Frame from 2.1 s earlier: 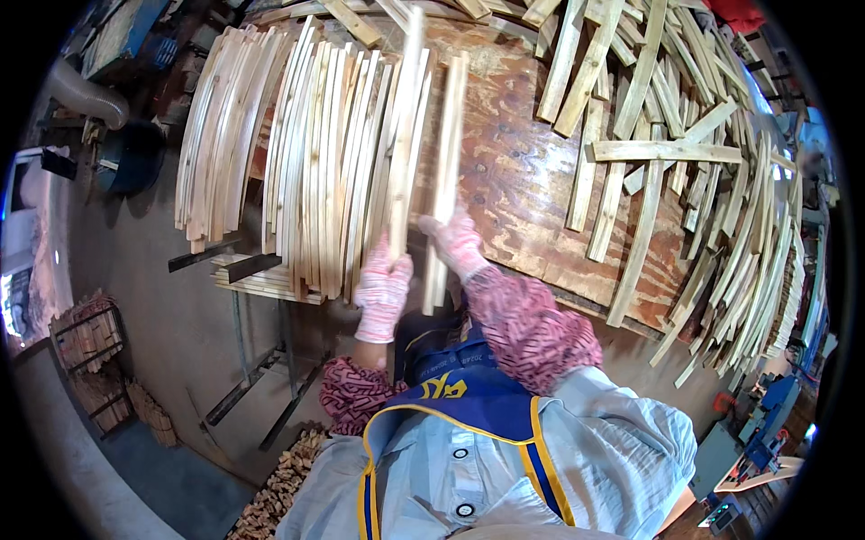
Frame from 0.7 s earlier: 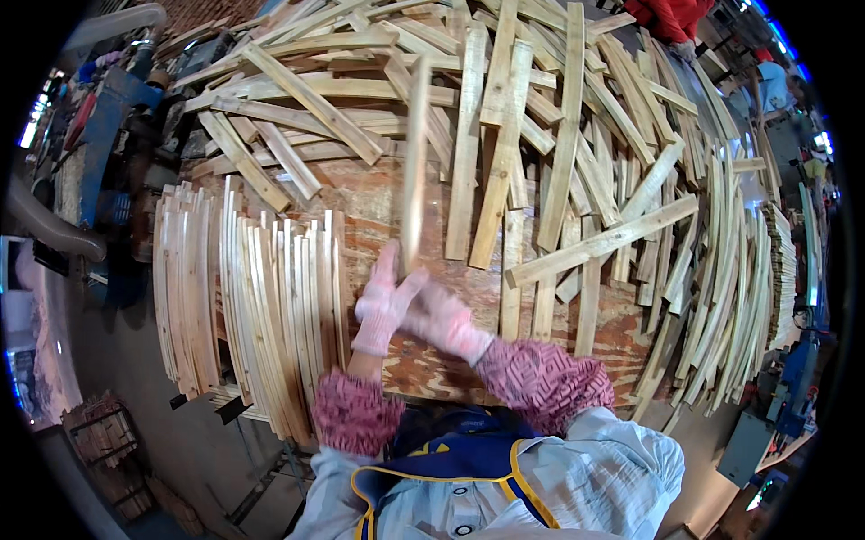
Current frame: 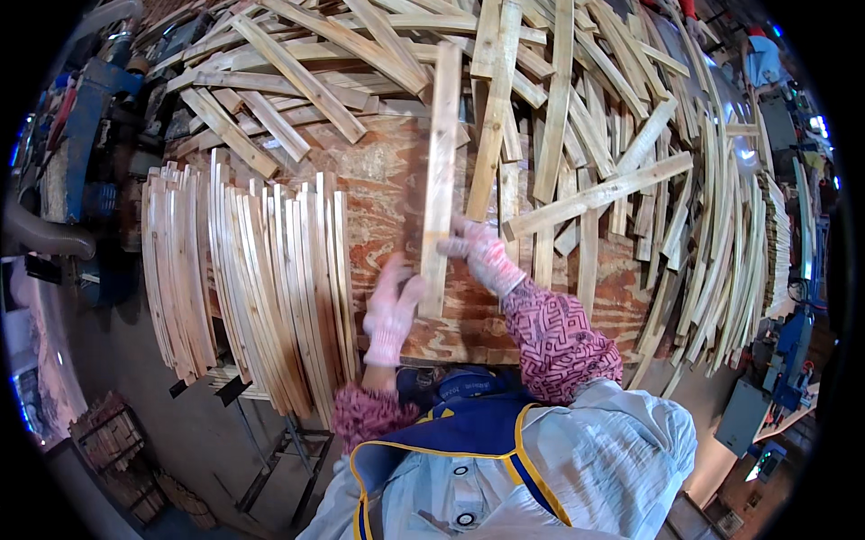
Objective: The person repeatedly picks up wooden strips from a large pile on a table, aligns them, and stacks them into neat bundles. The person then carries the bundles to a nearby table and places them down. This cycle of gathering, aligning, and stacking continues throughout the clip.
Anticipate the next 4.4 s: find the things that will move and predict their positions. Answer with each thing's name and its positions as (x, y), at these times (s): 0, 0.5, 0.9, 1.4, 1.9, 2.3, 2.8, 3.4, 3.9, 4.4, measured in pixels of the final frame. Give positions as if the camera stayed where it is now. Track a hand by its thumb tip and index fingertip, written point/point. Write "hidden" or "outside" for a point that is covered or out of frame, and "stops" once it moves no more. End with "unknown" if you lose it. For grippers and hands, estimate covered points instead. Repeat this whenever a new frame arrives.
pale wooden strip: (439, 175) (377, 243) (371, 240) (371, 240) hidden hidden hidden hidden hidden hidden
flat wooden strip: hidden (444, 91) (428, 214) (399, 227) (375, 274) (375, 274) (370, 257) (357, 261) hidden hidden
knotty wooden strip: (495, 108) (508, 131) (493, 121) hidden hidden hidden hidden hidden hidden hidden
yellowish wooden strip: hidden hidden hidden hidden (428, 214) (451, 269) (451, 273) (723, 286) hidden hidden
pale wooden strip: hidden hidden hidden hidden hidden hidden hidden hidden (367, 57) (369, 173)
left hand: (417, 286)/(400, 261) (407, 326)/(378, 305) (449, 280)/(441, 254) (422, 287)/(414, 271) (294, 344)/(264, 324) (274, 340)/(237, 313) (397, 331)/(366, 303) (380, 314)/(355, 303) (395, 167)/(365, 140) (406, 264)/(400, 261)
right hand: (438, 237)/(434, 217) (476, 195)/(490, 180) (520, 116)/(541, 102) (551, 151)/(579, 133) (445, 283)/(466, 235) (463, 298)/(460, 293) (457, 309)/(451, 300) (690, 345)/(705, 340) (514, 157)/(521, 130) (427, 80)/(435, 55)

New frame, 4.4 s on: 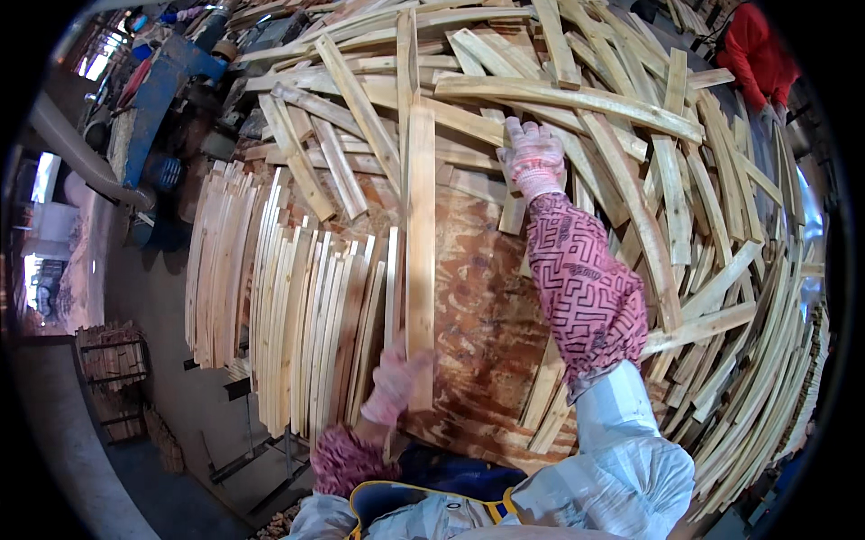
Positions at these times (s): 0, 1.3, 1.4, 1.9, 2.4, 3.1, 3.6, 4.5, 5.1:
pale wooden strip: (420, 250) (410, 313) (410, 313) (410, 313) (413, 317) (408, 318) (408, 318) hidden hidden
long wooden strip: (446, 116) (751, 384) (791, 435) hidden hidden hidden hidden hidden hidden
tan wooden strip: (362, 111) (445, 188) (466, 197) (430, 352) (416, 331) (416, 322) (416, 322) hidden hidden
flat wooden strip: hidden (520, 353) (520, 353) (496, 295) (432, 324) (428, 311) (428, 311) hidden hidden
pinkish wooden strip: hidden hidden hidden (537, 185) (537, 185) (483, 291) (440, 298) hidden hidden
wide wooden strip: hidden hidden hidden hidden (563, 138) (563, 138) (547, 233) (451, 353) (412, 380)
long wooden strip: hidden hidden hidden hidden (514, 119) (514, 119) (514, 119) (486, 155) (471, 333)
left hand: (432, 354)/(430, 345) (473, 291)/(436, 251) (482, 292)/(451, 249) (427, 395)/(424, 378) (434, 416)/(409, 380) (458, 402)/(446, 358) (457, 396)/(430, 358) (456, 365)/(469, 360) (426, 393)/(437, 382)
right hand: (506, 154)/(519, 126) (694, 472)/(700, 471) (728, 498)/(747, 498) (488, 361)/(520, 337) (440, 351)/(456, 335) (534, 291)/(531, 292) (558, 230)/(558, 237) (578, 180)/(577, 153) (464, 358)/(472, 360)

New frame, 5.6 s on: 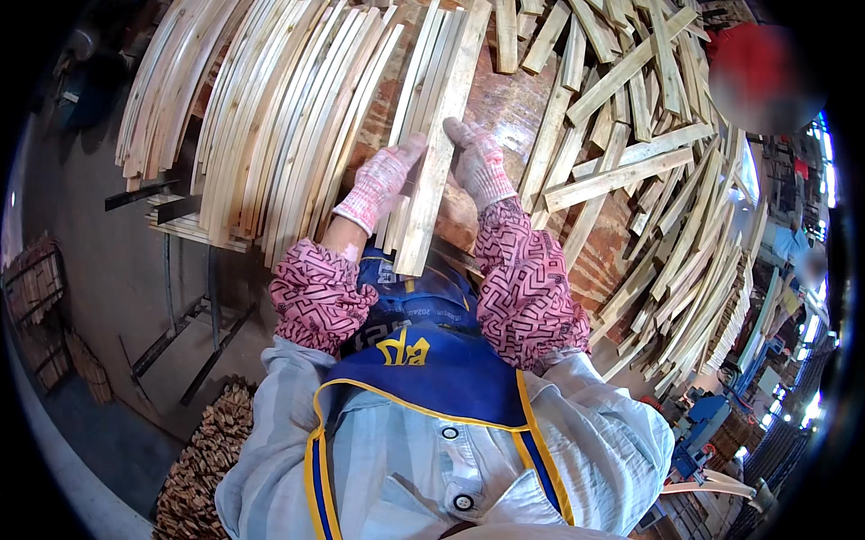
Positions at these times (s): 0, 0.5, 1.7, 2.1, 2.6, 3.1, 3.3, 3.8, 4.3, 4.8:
wide wooden strip: (443, 135) (426, 125) hidden hidden hidden hidden hidden hidden hidden hidden
pale wooden strip: hidden hidden (560, 68) (545, 86) (547, 88) (557, 196) (579, 217) (437, 157) hidden hidden
bundle of wooden strips: (419, 101) (419, 101) (438, 104) (416, 115) (416, 122) (420, 143) (417, 132) (409, 128) (431, 173) (436, 175)
left hand: (425, 161)/(420, 157) (416, 172)/(406, 158) (440, 205)/(404, 159) (427, 208)/(397, 157) (414, 201)/(388, 155) (385, 192)/(371, 167) (403, 204)/(369, 162) (411, 219)/(369, 163) (397, 252)/(386, 217) (395, 250)/(391, 217)
right hand: (449, 120)/(440, 113) (428, 137)/(427, 133) (520, 160)/(548, 150) (514, 86)/(570, 92) (527, 83)/(571, 102) (521, 233)/(556, 207) (520, 245)/(561, 227) (422, 172)/(442, 156) (454, 183)/(470, 179) (405, 202)/(435, 175)

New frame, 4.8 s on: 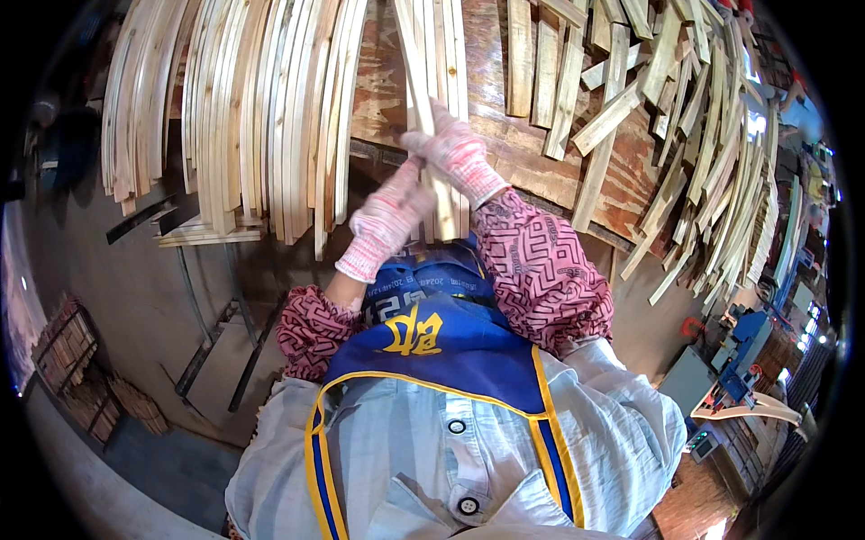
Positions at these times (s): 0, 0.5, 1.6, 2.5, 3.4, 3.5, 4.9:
bundle of wooden strips: (438, 108) (429, 110) (447, 112) (419, 109) (301, 62) (257, 77) (222, 103)
small bundle of wooden strips: hidden hidden hidden (484, 108) (400, 63) (400, 63) (361, 81)
left hand: (414, 187)/(401, 157) (433, 202)/(403, 154) (406, 104)/(398, 96) (441, 179)/(391, 139) (194, 161)/(178, 132) (200, 153)/(189, 129) (260, 135)/(233, 120)
right hand: (412, 135)/(437, 103) (408, 166)/(453, 117) (455, 181)/(467, 156) (477, 176)/(488, 151) (274, 126)/(325, 64) (238, 140)/(283, 86) (336, 109)/(376, 78)

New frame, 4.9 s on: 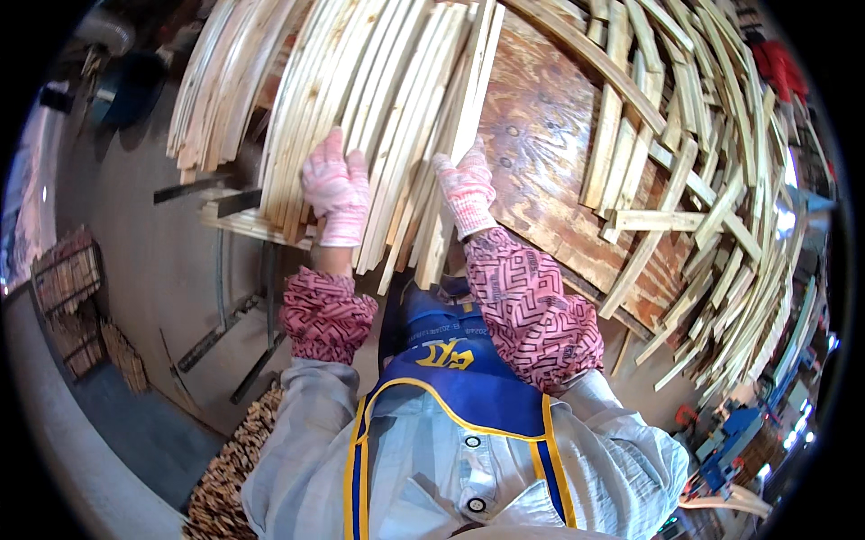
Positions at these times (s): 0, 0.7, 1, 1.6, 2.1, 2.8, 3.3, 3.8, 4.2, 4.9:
tan wooden strip: hidden (561, 6) (561, 6) (561, 6) (531, 2) (546, 113) (545, 161) (510, 148) (511, 127) (500, 145)
brownish wooden strip: (595, 57) (595, 57) (595, 57) (595, 57) (595, 57) (582, 101) (574, 166) (547, 157) (570, 134) hidden
left hand: (358, 157)/(335, 132) (381, 153)/(353, 118) (362, 153)/(336, 115) (266, 130)/(267, 109) (273, 127)/(273, 112) (277, 112)/(268, 116) (497, 203)/(495, 174) (522, 244)/(505, 200) (507, 212)/(480, 172) (277, 144)/(257, 128)
right hand: (436, 156)/(476, 137) (425, 157)/(458, 142) (435, 140)/(460, 121) (499, 135)/(502, 118) (607, 55)/(613, 31) (583, 180)/(569, 181) (566, 216)/(537, 199) (532, 202)/(524, 192) (534, 217)/(528, 202) (592, 109)/(624, 99)

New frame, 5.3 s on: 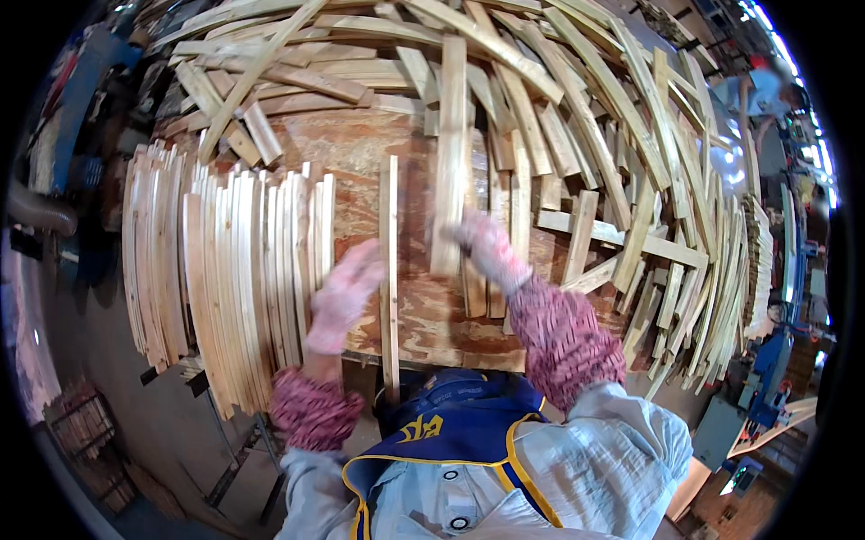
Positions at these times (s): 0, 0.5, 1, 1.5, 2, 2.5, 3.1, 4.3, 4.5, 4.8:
tan wooden strip: (392, 270) (392, 235) (386, 226) (361, 233) (371, 249) (371, 249) hidden hidden hidden hidden
flat wooden strip: (450, 155) (408, 245) (399, 226) (372, 232) (380, 250) (380, 250) hidden hidden hidden hidden
pale wooden strip: hidden (468, 38) (418, 208) (381, 230) (389, 249) (389, 249) hidden hidden hidden hidden
long wooden strip: hidden hidden hidden (601, 98) (520, 175) (736, 270) hidden hidden hidden hidden
pale wooden strip: hidden hidden (526, 207) (526, 207) (502, 237) (485, 208) (386, 233) hidden hidden hidden
long wooden strip: hidden hidden hidden hidden hidden hidden (460, 58) (432, 206) (356, 205) (345, 265)
left hand: (377, 267)/(368, 243) (408, 329)/(386, 300) (420, 277)/(382, 247) (391, 311)/(353, 282) (515, 288)/(507, 277) (491, 285)/(474, 250) (409, 343)/(379, 311) (443, 327)/(423, 299) (382, 339)/(366, 317) (352, 371)/(337, 343)
right hand: (445, 232)/(447, 225) (553, 111)/(556, 83) (446, 313)/(451, 298) (611, 180)/(624, 163) (533, 253)/(528, 242) (716, 290)/(736, 285) (518, 105)/(520, 76) (443, 299)/(441, 256) (420, 176)/(420, 154) (349, 130)/(341, 95)

